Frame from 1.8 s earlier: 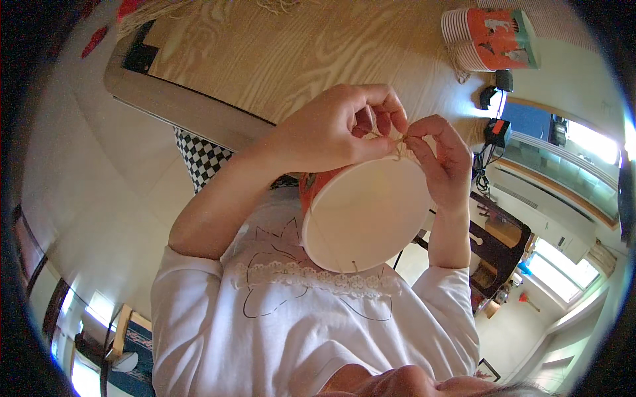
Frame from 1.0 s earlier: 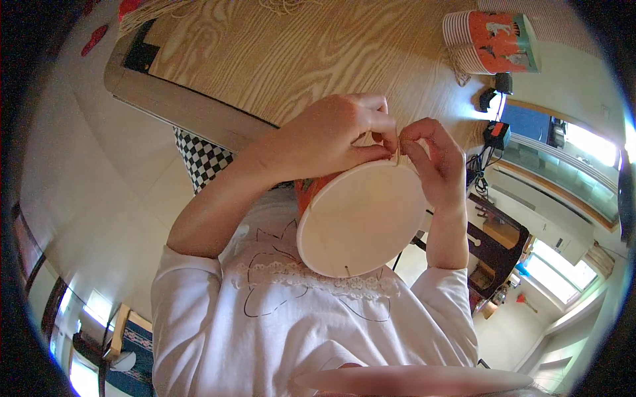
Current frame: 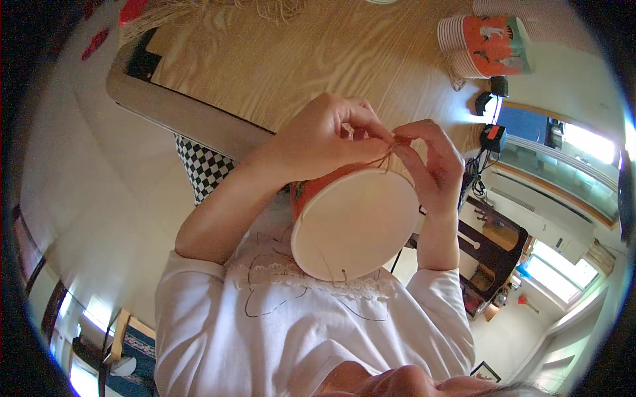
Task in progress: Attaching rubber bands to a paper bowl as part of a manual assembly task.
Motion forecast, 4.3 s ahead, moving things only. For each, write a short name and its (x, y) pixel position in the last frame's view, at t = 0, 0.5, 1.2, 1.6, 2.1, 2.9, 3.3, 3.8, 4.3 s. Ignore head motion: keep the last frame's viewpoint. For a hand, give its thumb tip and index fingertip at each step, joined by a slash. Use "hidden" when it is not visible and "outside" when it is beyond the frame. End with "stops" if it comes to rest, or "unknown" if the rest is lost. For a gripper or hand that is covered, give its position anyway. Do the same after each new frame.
thin tan string band: (389, 154) (386, 146) (375, 148) (375, 150) (386, 159) stops
left hand: (386, 154)/(386, 149) (383, 146)/(382, 139) (374, 137)/(373, 129) (371, 136)/(372, 129) (385, 164)/(384, 141) (377, 163)/(378, 151) (377, 160)/(380, 149) (375, 159)/(379, 151) (374, 152)/(376, 146)
right hand: (394, 149)/(399, 134) (390, 143)/(394, 134) (379, 155)/(381, 146) (379, 150)/(381, 140) (387, 164)/(396, 146) (386, 167)/(393, 151) (384, 165)/(384, 166) (388, 156)/(386, 159) (384, 159)/(385, 160)

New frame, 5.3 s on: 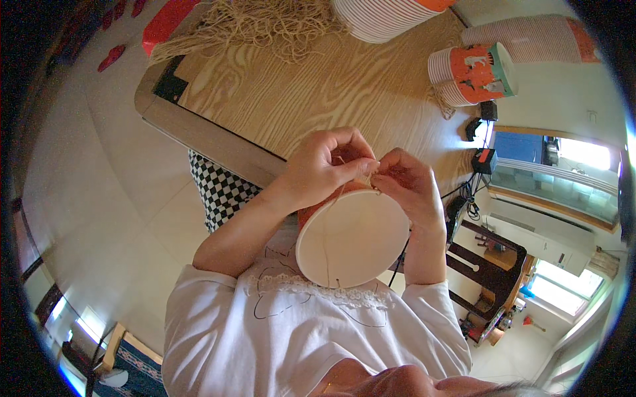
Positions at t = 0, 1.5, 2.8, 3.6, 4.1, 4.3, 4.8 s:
left hand: (373, 167)/(368, 164) (370, 174)/(369, 161) (360, 173)/(359, 165) (359, 173)/(356, 164) (364, 180)/(358, 173) (362, 183)/(357, 179) (365, 157)/(357, 159)
right hand: (373, 182)/(376, 175) (378, 175)/(374, 171) (378, 176)/(376, 173) (378, 176)/(378, 172) (376, 173)/(373, 170) stops

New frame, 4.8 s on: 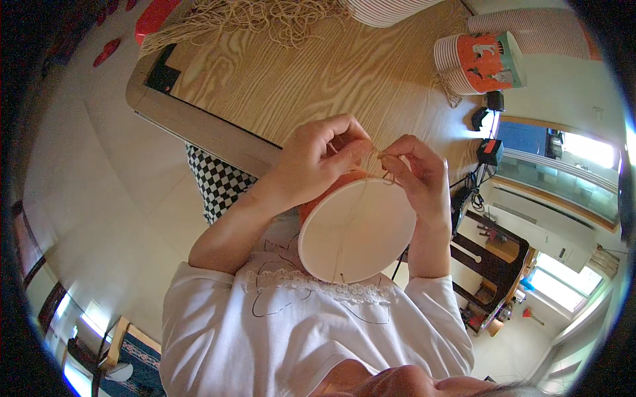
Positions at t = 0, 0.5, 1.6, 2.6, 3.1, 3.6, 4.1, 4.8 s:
thin tan string band: (372, 160) (371, 158) (371, 160) (371, 158) (360, 159) (357, 160) (351, 156) (344, 161)
left hand: (371, 148)/(362, 150) (374, 161)/(369, 155) (373, 162)/(366, 155) (370, 148)/(368, 144) (349, 144)/(346, 142) (368, 155)/(364, 152) (368, 147)/(363, 142) (363, 146)/(357, 142)
right hand: (385, 160)/(383, 157) (383, 161)/(383, 155) (386, 157)/(387, 155) (379, 148)/(377, 146) (387, 162)/(388, 158) (387, 160)/(387, 160) (373, 155)/(379, 145) (371, 177)/(376, 170)

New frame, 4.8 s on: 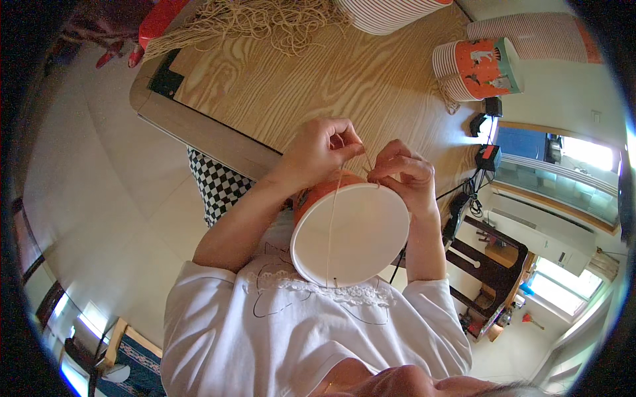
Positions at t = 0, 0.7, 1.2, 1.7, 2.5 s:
orange paper bowl with white interior: (350, 230) (347, 231) (347, 232) (346, 236) (345, 252)
thin tan string band: (343, 167) (343, 173) (343, 178) (342, 184) (340, 220)
left hand: (361, 152)/(355, 148) (362, 163)/(361, 160) (361, 169)/(360, 163) (364, 170)/(360, 166) (363, 210)/(373, 198)
right hand: (369, 182)/(373, 175) (369, 179)/(377, 173) (370, 187)/(369, 178) (376, 201)/(376, 195) (382, 241)/(380, 224)

